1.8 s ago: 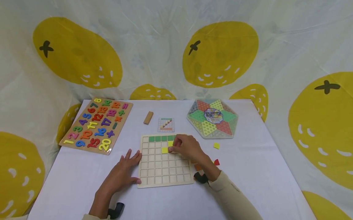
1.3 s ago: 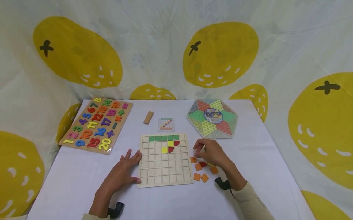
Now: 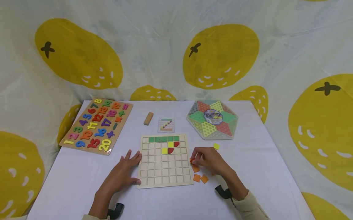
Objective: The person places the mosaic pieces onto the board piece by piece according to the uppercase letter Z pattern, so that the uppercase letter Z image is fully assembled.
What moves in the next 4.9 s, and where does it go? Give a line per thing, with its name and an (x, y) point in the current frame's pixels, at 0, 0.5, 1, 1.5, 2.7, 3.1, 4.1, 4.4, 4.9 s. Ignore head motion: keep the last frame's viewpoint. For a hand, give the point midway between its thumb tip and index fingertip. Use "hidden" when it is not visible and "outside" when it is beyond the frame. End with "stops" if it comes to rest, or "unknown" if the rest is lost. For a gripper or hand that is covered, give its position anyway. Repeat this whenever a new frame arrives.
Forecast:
red quarter-circle tile: (192, 161) (174, 159) (164, 158) stops
yellow square tile: (216, 147) (216, 147) (216, 147) (216, 147) (216, 147) (214, 147) (210, 148) (200, 149) (178, 152)
right hand: (196, 163) (177, 160) (168, 157) (168, 158) (172, 155) (197, 146) (215, 148) (203, 148) (181, 151)

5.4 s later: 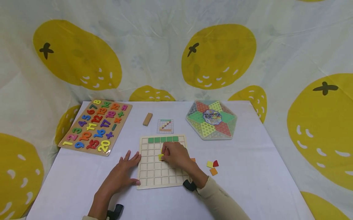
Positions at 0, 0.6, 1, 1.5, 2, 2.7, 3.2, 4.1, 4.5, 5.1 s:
red quarter-circle tile: (216, 164) (216, 164) (216, 164) (215, 164) (215, 164) (215, 164) (201, 157) (165, 163) (158, 165) (156, 165)
right hand: (165, 157) (161, 159) (167, 155) (196, 152) (219, 161) (221, 166) (207, 159) (168, 163) (162, 164) (161, 165)

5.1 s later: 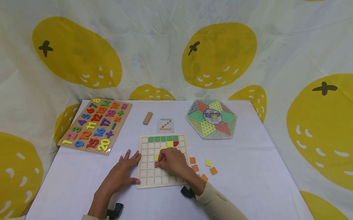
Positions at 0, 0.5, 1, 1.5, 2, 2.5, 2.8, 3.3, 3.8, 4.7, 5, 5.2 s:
yellow square tile: (208, 163) (208, 163) (209, 163) (209, 163) (198, 160) (175, 161) (163, 163) (153, 164) stops
right hand: (162, 164) (179, 160) (206, 161) (212, 166) (202, 162) (179, 161) (167, 163) (156, 164) (155, 166) (195, 161) stops

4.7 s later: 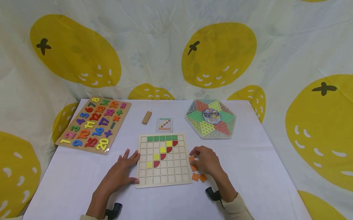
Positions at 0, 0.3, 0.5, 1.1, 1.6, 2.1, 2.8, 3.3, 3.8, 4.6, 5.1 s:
orange square tile: (191, 159) (192, 160) (192, 158) (170, 164) (152, 171) (149, 172) stops
orange square tile: (194, 168) (194, 168) (194, 168) (194, 168) (194, 168) (194, 168) (194, 168) (194, 168) (193, 168) (162, 170) (156, 172)
right hand: (194, 161) (195, 163) (194, 160) (173, 165) (156, 171) (152, 172) (170, 166) (196, 167) (197, 168) (166, 170) (160, 171)

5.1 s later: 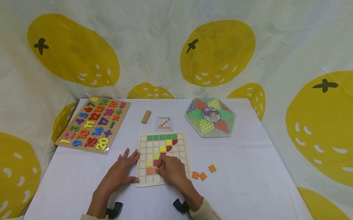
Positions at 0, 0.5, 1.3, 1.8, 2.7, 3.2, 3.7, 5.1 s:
orange square tile: (195, 175) (195, 175) (195, 174) (194, 171) (166, 169) (163, 170) stops
orange square tile: (202, 176) (202, 176) (202, 176) (202, 176) (202, 176) (202, 176) hidden (192, 173)
right hand: (159, 170) (167, 169) (198, 176) (197, 171) (170, 169) (167, 169) (189, 171) (195, 173)

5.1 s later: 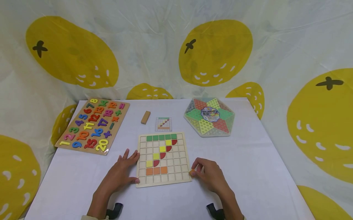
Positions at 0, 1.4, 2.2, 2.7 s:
orange square tile: (192, 173) (171, 169) stops
right hand: (195, 173) (176, 167) (216, 169) (213, 171)

